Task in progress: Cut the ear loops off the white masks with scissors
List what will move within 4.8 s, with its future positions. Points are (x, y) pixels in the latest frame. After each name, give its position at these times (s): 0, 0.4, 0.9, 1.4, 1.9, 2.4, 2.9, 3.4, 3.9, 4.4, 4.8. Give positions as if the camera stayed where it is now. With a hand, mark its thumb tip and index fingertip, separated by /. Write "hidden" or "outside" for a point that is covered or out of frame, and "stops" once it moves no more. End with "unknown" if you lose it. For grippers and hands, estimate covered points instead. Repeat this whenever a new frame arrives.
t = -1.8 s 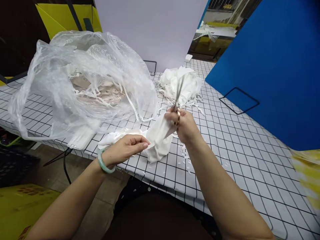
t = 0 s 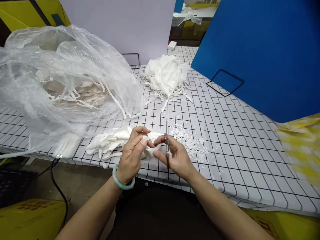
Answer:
metal scissors: (167, 143) (148, 156) (159, 153) (170, 158) (170, 158) (177, 159) (204, 165) (154, 146) (184, 75) (166, 130) (126, 122)
white mask: (150, 143) (150, 141) (154, 142) (152, 140) (154, 141) (151, 143) (160, 144) (145, 148) (172, 67) hidden hidden
white mask: (107, 143) (107, 143) (107, 143) (107, 143) (107, 143) (107, 143) (107, 143) (107, 143) (107, 143) (107, 143) (119, 139)
left hand: (144, 138)/(152, 148) (138, 136)/(146, 148) (147, 139)/(156, 151) (158, 148)/(161, 162) (163, 152)/(168, 164) (171, 151)/(175, 164) (181, 150)/(182, 164) (141, 154)/(147, 147) (184, 84)/(175, 69) (153, 137)/(155, 127) (113, 131)/(118, 132)
right hand: (152, 151)/(155, 146) (145, 158)/(150, 156) (147, 156)/(152, 157) (159, 170)/(174, 169) (159, 169)/(177, 170) (168, 164)/(186, 170) (189, 161)/(193, 165) (153, 152)/(155, 150) (175, 81)/(178, 83) (159, 138)/(163, 137) (125, 130)/(128, 125)

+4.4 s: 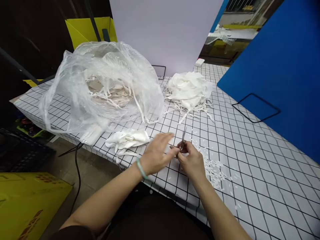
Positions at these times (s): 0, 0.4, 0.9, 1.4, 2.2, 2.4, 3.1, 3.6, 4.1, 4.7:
metal scissors: (182, 142) (146, 125) (169, 129) (181, 117) (194, 174) (194, 174) (195, 175) (208, 180) (208, 156) (190, 176)
white mask: (127, 140) (135, 140) (144, 140) (163, 147) (154, 149) (154, 149) (156, 149) (161, 149) (154, 149) (155, 150)
left hand: (170, 145)/(173, 136) (133, 131)/(136, 133) (158, 125)/(159, 126) (174, 143)/(178, 151) (184, 160)/(190, 169) (186, 162)/(191, 171) (189, 165)/(193, 174) (203, 168)/(205, 177) (187, 160)/(188, 174) (184, 166)/(186, 179)
right hand: (174, 148)/(178, 148) (143, 132)/(147, 129) (159, 138)/(165, 131) (168, 131)/(169, 125) (185, 181)/(196, 184) (185, 181)/(195, 183) (186, 180)/(198, 187) (198, 180)/(211, 196) (192, 163)/(193, 162) (179, 187)/(195, 191)

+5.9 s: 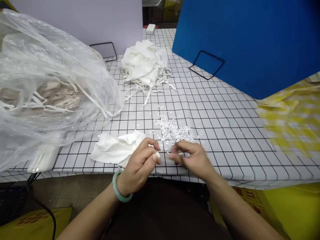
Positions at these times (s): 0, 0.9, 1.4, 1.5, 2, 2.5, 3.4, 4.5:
metal scissors: (177, 152) (136, 102) (121, 138) (129, 129) (140, 134) (141, 150) (151, 155) (162, 136)
white mask: (119, 148) (117, 142) (106, 139) (108, 137) (109, 138) (104, 140) (114, 138) (125, 144)
left hand: (157, 154)/(160, 167) (116, 129)/(111, 135) (109, 155)/(110, 157) (110, 153)/(115, 156) (117, 153)/(125, 155) (119, 148)/(130, 154) (137, 152)/(141, 162) (120, 150)/(113, 139)
right hand: (167, 150)/(177, 155) (121, 114)/(131, 110) (121, 144)/(119, 139) (124, 136)/(123, 131) (126, 140)/(132, 135) (130, 167)/(142, 157) (140, 169)/(157, 165) (152, 147)/(154, 140)

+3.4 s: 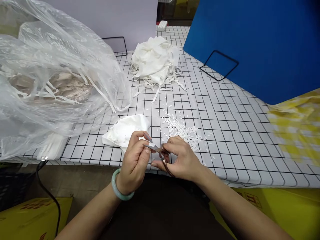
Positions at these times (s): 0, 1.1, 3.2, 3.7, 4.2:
metal scissors: (161, 151) (170, 134) hidden hidden hidden
white mask: (126, 131) (133, 139) hidden hidden hidden
clear plastic bag: (55, 80) (55, 80) hidden (55, 92) outside
left hand: (148, 146)/(152, 156) (127, 144)/(121, 133) unknown
right hand: (150, 164)/(165, 161) (160, 144)/(162, 137) unknown

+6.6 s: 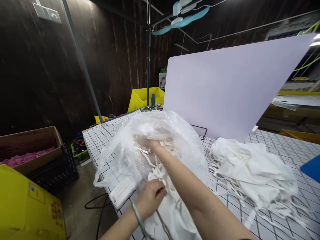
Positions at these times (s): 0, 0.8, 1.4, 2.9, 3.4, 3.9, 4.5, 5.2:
bunch of white masks: (173, 207) (173, 210) (174, 214) outside (198, 238) (175, 222) (172, 212) (172, 212)
white mask: hidden hidden hidden hidden (189, 170) (181, 184) outside outside
left hand: (163, 190)/(162, 195) (144, 161)/(149, 162) outside (174, 186)/(175, 176) (203, 168)/(188, 164) unknown
right hand: (140, 141)/(142, 137) (158, 153)/(153, 151) (155, 182)/(150, 176) (206, 162)/(217, 179) outside (204, 212)/(206, 198) (313, 170)/(268, 161) outside

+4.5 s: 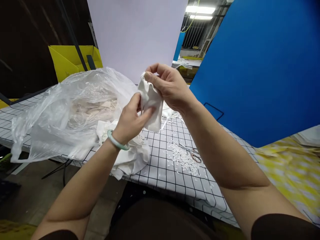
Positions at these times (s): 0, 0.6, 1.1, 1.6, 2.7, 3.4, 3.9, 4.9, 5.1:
metal scissors: (191, 153) (191, 153) (191, 153) (194, 149) (194, 152) (191, 165) (189, 164) (203, 162) (189, 158)
white mask: (151, 103) (162, 152) (154, 146) (163, 144) (159, 147) (160, 146) (161, 146) (163, 149) (165, 153)
left hand: (154, 109)/(150, 100) (151, 145)/(148, 154) (151, 118)/(155, 128) (168, 127)/(168, 135) (181, 150)/(182, 159) (182, 153)/(184, 161) (183, 156)/(186, 162) (189, 163)/(194, 167) (155, 147)/(162, 146)
right hand: (149, 65)/(146, 75) (163, 134)/(163, 137) (143, 131)/(142, 131) (199, 150)/(195, 152) (192, 160)/(187, 153) (183, 173)/(195, 175) (182, 171)/(195, 174) (190, 170)/(188, 160) (176, 165)/(177, 159)

